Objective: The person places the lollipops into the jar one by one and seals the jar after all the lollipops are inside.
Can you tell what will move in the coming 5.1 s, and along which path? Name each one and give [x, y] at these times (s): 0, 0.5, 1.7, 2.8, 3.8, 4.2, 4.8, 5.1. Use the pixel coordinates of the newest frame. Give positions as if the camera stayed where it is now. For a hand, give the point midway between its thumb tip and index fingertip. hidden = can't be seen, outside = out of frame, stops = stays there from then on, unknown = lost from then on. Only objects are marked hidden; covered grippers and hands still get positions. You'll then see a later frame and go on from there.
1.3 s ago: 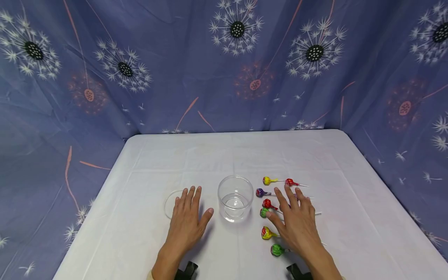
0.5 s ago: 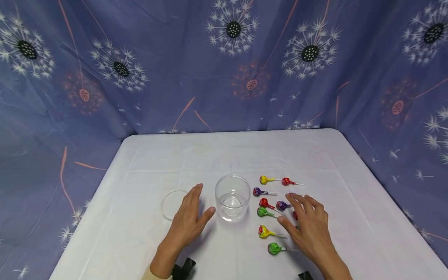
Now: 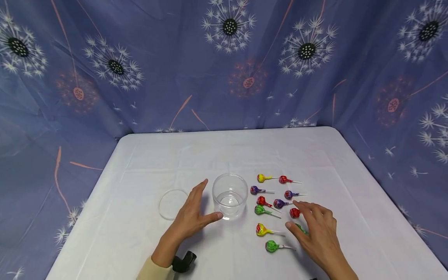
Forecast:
green lollipop: [272, 247] [272, 247] [272, 247] [273, 247] [271, 242] [269, 221] [260, 200] [253, 190]
left hand: [219, 197] [226, 195] [231, 193] stops
right hand: [295, 216] [295, 228] [290, 249] [292, 255] [290, 237] [286, 214] [270, 191] [260, 181]

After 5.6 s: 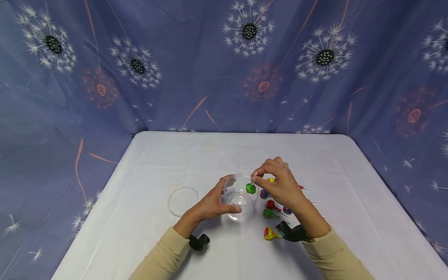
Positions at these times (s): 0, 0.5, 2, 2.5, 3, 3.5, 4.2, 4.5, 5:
green lollipop: [251, 188] [242, 192] [239, 202] stops
right hand: [256, 180] [245, 185] [262, 186] [301, 206] [315, 230] [321, 242] [320, 244] [321, 244] [321, 237]

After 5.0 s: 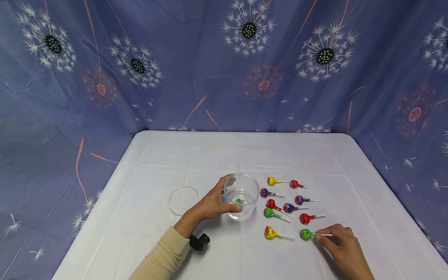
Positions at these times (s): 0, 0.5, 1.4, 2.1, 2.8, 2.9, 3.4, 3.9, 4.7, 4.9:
green lollipop: [306, 234] [299, 220] [254, 183] [239, 189] [237, 190] [237, 192] [235, 197] stops
right hand: [321, 237] [311, 218] [263, 179] [245, 185] [243, 187] [243, 186] [251, 183] [288, 194] [299, 225] [295, 231]

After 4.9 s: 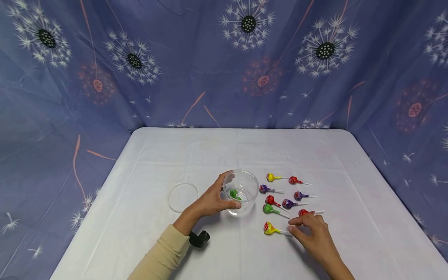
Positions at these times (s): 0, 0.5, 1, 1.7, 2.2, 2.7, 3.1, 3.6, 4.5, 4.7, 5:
yellow lollipop: [270, 228] [269, 228] [269, 229] [272, 229] [276, 218] [264, 186] [251, 182] [244, 188] [244, 197] stops
right hand: [294, 227] [291, 233] [290, 234] [291, 227] [286, 211] [273, 179] [258, 175] [248, 182] [256, 182] [269, 182] [288, 183]

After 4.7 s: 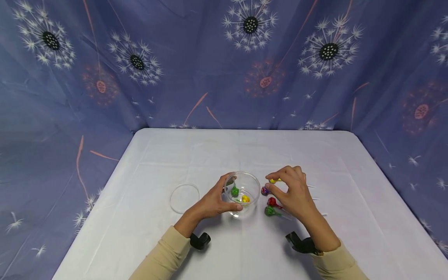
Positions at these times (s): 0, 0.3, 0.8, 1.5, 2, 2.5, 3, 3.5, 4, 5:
red lollipop: [307, 218] [307, 218] [307, 218] [307, 218] [307, 218] [307, 217] [307, 215] [313, 212] [290, 195] [246, 191]
right hand: [271, 184] [290, 185] [320, 196] [323, 215] [324, 217] [324, 218] [324, 214] [322, 206] [299, 187] [251, 185]

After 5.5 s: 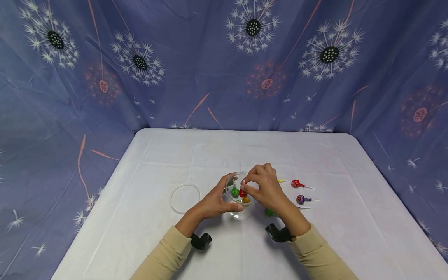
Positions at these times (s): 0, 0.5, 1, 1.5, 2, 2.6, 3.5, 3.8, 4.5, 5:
purple lollipop: [290, 207] [290, 207] [290, 207] [290, 207] [290, 207] [290, 207] [290, 207] [291, 206] [292, 200] [273, 184]
right hand: [246, 187] [248, 184] [270, 181] [293, 187] [306, 199] [308, 208] [308, 211] [309, 208] [302, 196] [281, 178]

